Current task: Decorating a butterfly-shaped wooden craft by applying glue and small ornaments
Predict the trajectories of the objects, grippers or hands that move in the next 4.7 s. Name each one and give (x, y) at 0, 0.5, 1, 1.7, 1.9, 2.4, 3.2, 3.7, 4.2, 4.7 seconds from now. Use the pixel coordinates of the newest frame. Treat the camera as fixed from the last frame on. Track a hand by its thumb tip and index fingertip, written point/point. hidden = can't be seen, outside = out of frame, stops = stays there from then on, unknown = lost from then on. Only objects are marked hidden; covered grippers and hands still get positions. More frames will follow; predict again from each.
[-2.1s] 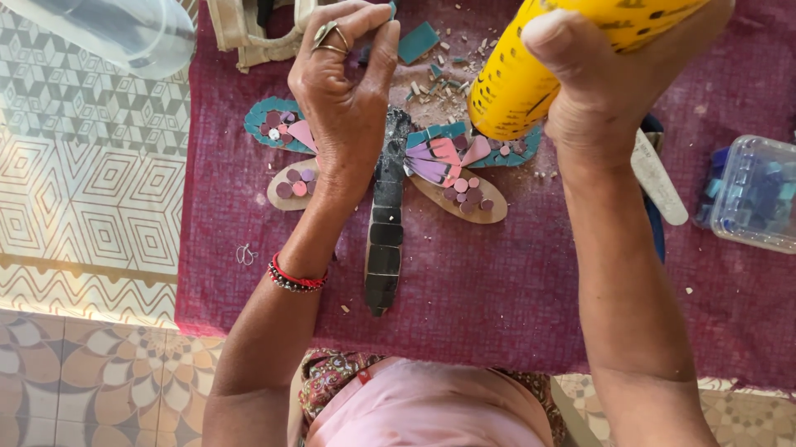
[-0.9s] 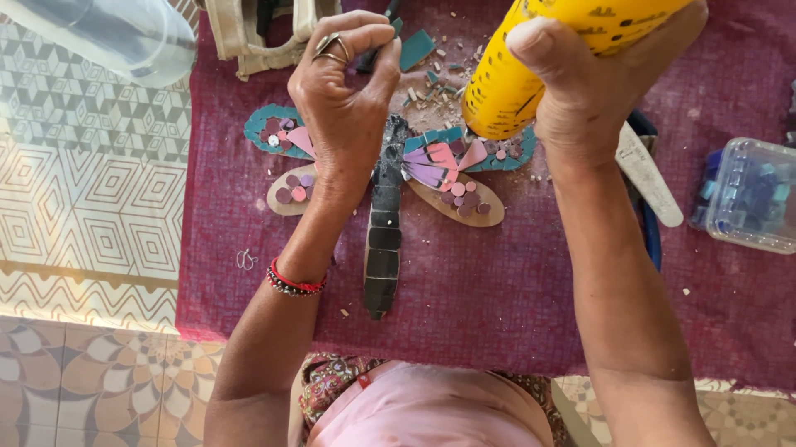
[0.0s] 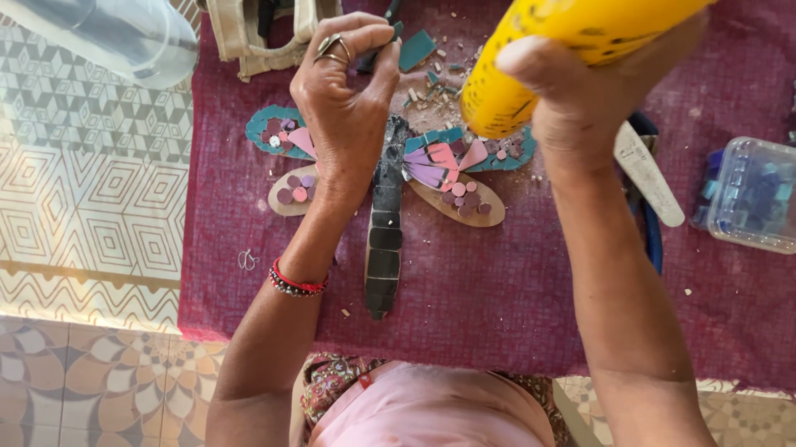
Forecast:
yellow glue bottle: (547, 43) (546, 46) (544, 45) (600, 37) (612, 38) (656, 61) outside (778, 19) (728, 41) (728, 41)
small teal tile piece: (398, 29) (396, 29) (397, 33) (393, 23) (386, 22) (391, 26) (427, 55) (464, 99) (484, 122) (474, 124)
left hand: (392, 41)/(393, 41) (392, 40)/(392, 40) (394, 42)/(392, 39) (390, 39)/(389, 31) (386, 37)/(385, 32) (388, 38)/(388, 32) (428, 76)/(428, 70) (462, 110)/(469, 96) (478, 126)/(485, 118) (459, 116)/(475, 105)
right hand: (509, 47)/outside (503, 56)/outside (497, 48)/outside (604, 29)/outside (633, 33)/outside (696, 64)/outside (776, 23)/(751, 8) (758, 48)/(728, 20) (582, 87)/(553, 86) (484, 126)/(474, 129)

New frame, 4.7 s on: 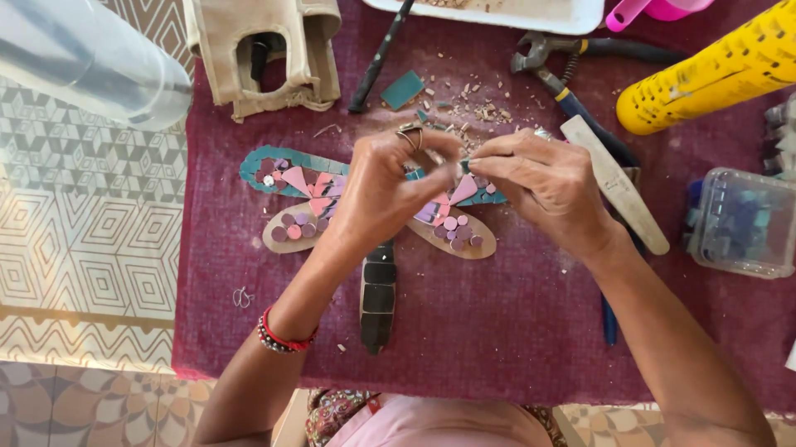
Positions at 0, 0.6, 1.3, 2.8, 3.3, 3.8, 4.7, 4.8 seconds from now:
small teal tile piece: (465, 165) (448, 166) (455, 170) hidden hidden hidden (447, 154) (456, 156)
left hand: (450, 159)/(465, 150) (419, 171)/(451, 113) (423, 166)/(463, 116) (423, 176)/(471, 126) (419, 179)/(480, 130) (388, 149)/(411, 129) (447, 162)/(433, 116) (458, 160)/(443, 97)
right hand: (475, 168)/(465, 170) (470, 165)/(457, 176) (472, 158)/(469, 172) (471, 167)/(471, 172) (475, 168)/(460, 171) (463, 180)/(464, 182) (475, 156)/(470, 134) (464, 163)/(457, 143)

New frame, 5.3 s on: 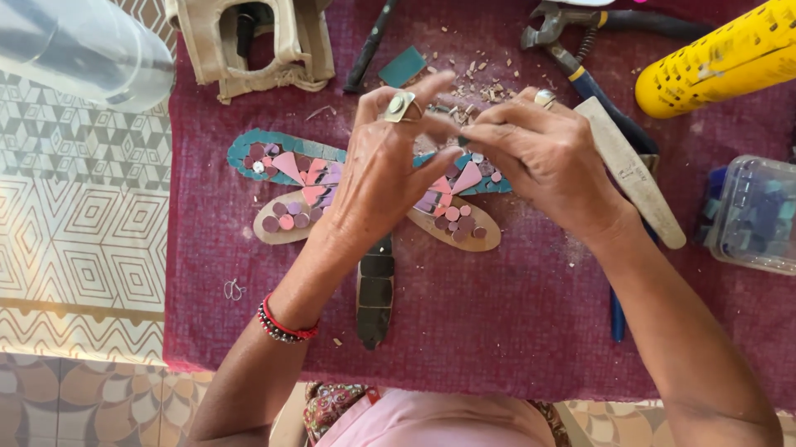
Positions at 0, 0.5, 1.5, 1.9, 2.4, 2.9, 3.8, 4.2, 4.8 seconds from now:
left hand: (462, 147)/(456, 127) (429, 143)/(448, 144) (433, 139)/(450, 142) (431, 140)/(452, 147) (431, 144)/(459, 102) (425, 146)/(465, 100) (423, 148)/(459, 98) (415, 153)/(461, 135) (409, 166)/(445, 72)
right hand: (469, 141)/(462, 127) (466, 142)/(461, 132) (467, 144)/(454, 136) (468, 139)/(461, 135) (468, 142)/(458, 136) (501, 141)/(468, 138) (477, 162)/(462, 158) (481, 162)/(462, 157) (496, 143)/(459, 136)

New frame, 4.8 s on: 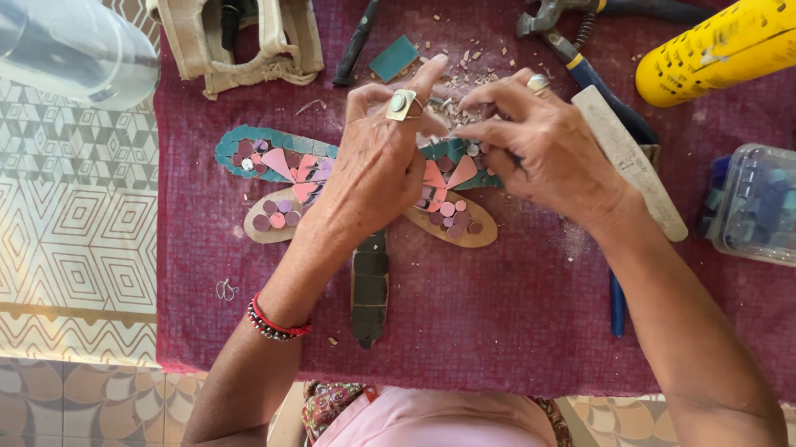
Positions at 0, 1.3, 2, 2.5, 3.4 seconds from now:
left hand: (403, 160)/(438, 63) (406, 167)/(449, 73) (386, 158)/(423, 49) (419, 110)/(409, 102) outside
right hand: (492, 135)/(454, 129) (518, 127)/(488, 58) (492, 150)/(456, 80) (506, 160)/(524, 134) outside/(511, 396)

